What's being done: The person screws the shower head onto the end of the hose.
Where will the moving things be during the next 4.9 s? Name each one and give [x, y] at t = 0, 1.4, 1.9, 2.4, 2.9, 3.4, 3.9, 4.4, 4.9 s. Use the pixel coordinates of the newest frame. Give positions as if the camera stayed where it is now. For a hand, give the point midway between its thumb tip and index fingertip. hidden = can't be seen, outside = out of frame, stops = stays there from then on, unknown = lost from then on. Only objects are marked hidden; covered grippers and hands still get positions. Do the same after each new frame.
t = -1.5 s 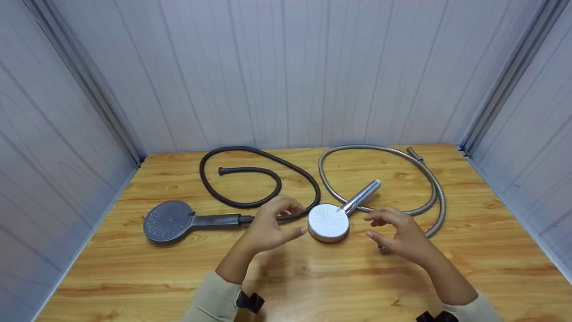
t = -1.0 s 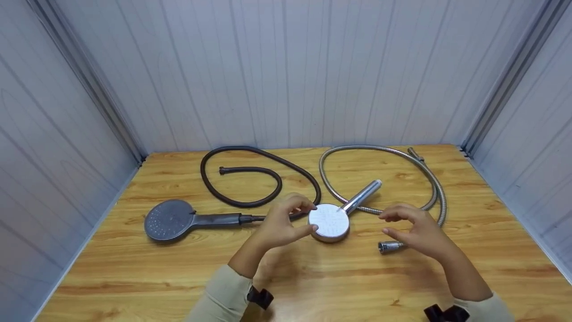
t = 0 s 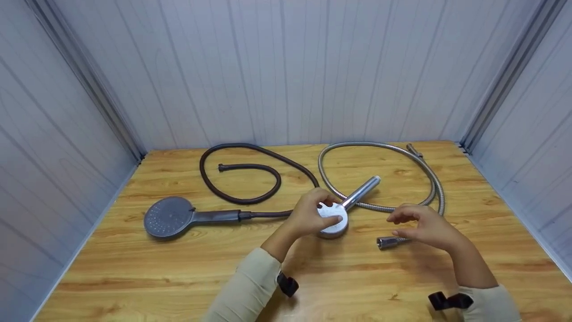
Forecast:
chrome shower head with white face: [349, 202] [351, 202] [350, 202] [349, 205] [343, 211] [345, 213] [345, 212] [341, 213] [333, 213]
left hand: [338, 210] [354, 204] [351, 204] [345, 206] [341, 211] [346, 215] [349, 212] [348, 212] [338, 211]
right hand: [386, 225] [388, 237] [386, 240] [385, 243] [385, 242] [386, 238] stops

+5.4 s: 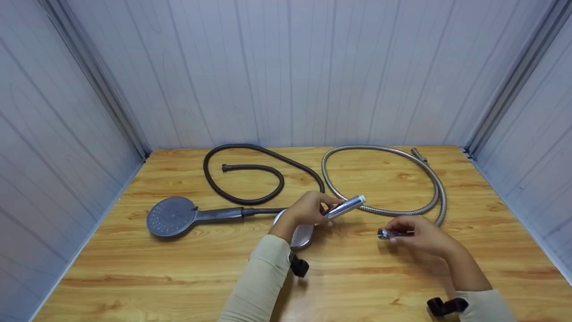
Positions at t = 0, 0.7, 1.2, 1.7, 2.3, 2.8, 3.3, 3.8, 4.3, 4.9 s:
chrome shower head with white face: [332, 214] [326, 214] [321, 216] [320, 220] [325, 225] [325, 225] stops
left hand: [335, 212] [329, 212] [322, 214] [322, 218] [327, 222] [328, 223] [328, 224] stops
right hand: [384, 234] [378, 228] [376, 223] [372, 217] [367, 221] [368, 222] [366, 223] [364, 224] [365, 226] [367, 228]

